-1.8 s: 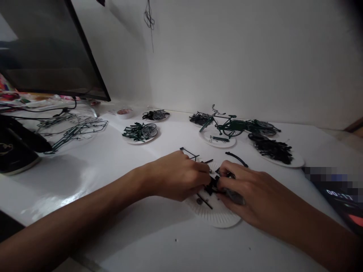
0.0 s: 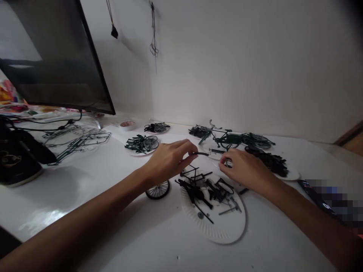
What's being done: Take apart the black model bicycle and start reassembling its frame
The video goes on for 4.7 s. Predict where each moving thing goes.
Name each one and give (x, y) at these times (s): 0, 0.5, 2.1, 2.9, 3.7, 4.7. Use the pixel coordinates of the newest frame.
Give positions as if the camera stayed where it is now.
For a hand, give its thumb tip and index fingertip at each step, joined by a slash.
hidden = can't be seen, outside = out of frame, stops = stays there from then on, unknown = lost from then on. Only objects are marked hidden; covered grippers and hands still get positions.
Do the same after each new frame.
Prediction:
black spoked model wheel: (228, 162) hidden hidden (242, 204) (235, 203) (238, 214)
short curved black strip: (201, 153) (181, 152) (175, 162) hidden hidden hidden
left hand: (197, 155)/(196, 153) (176, 151)/(177, 152) (175, 170)/(173, 171) (209, 169)/(218, 175) (230, 192)/(238, 189) (239, 205)/(222, 218)

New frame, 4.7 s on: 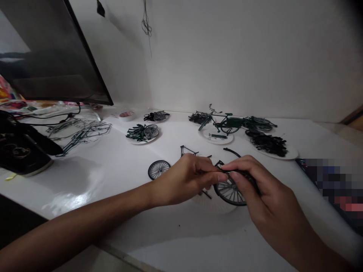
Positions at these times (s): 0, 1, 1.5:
black spoked model wheel: (233, 187) (236, 176) (244, 183)
left hand: (234, 179)/(219, 192) (227, 175)/(224, 170) (210, 146)/(199, 166)
right hand: (233, 170)/(224, 172) (218, 189)/(224, 157) (228, 185)/(224, 168)

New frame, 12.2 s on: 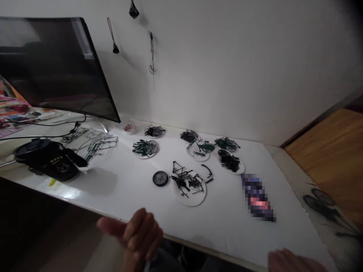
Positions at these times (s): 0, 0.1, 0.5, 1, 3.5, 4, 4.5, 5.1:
black model bicycle frame: (179, 168) (179, 168) (179, 168) (179, 168) (179, 168) (179, 168) (181, 171) (190, 170)
left hand: (125, 227)/(152, 237) (144, 194)/(164, 213) (187, 168)/(179, 175) (178, 170)/(178, 171) unknown

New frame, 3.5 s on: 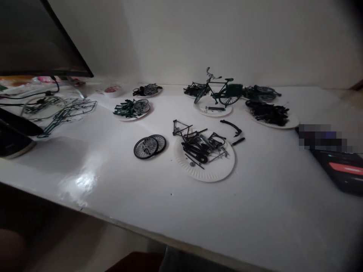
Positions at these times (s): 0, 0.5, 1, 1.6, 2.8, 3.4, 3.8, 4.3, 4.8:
black model bicycle frame: (184, 131) (184, 131) (189, 136) (205, 119) (223, 128) (224, 128) (222, 130) (230, 127) (245, 146)

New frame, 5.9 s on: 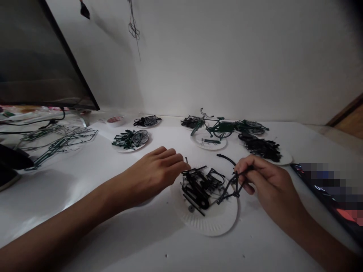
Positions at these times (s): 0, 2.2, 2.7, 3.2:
black model bicycle frame: (233, 186) (236, 177) (246, 176) (247, 159)
black Y-shaped bicycle fork: hidden (233, 243) (214, 232) (214, 232)
white paper plate with black bicycle parts: (205, 200) (205, 200) (206, 183) (206, 185)
left hand: (180, 173)/(190, 171) outside/(214, 267) (195, 188)/(198, 188) (188, 180)/(196, 182)
right hand: (244, 173)/(241, 174) (263, 173)/(253, 170) (273, 165)/(258, 161) (293, 159)/(279, 152)

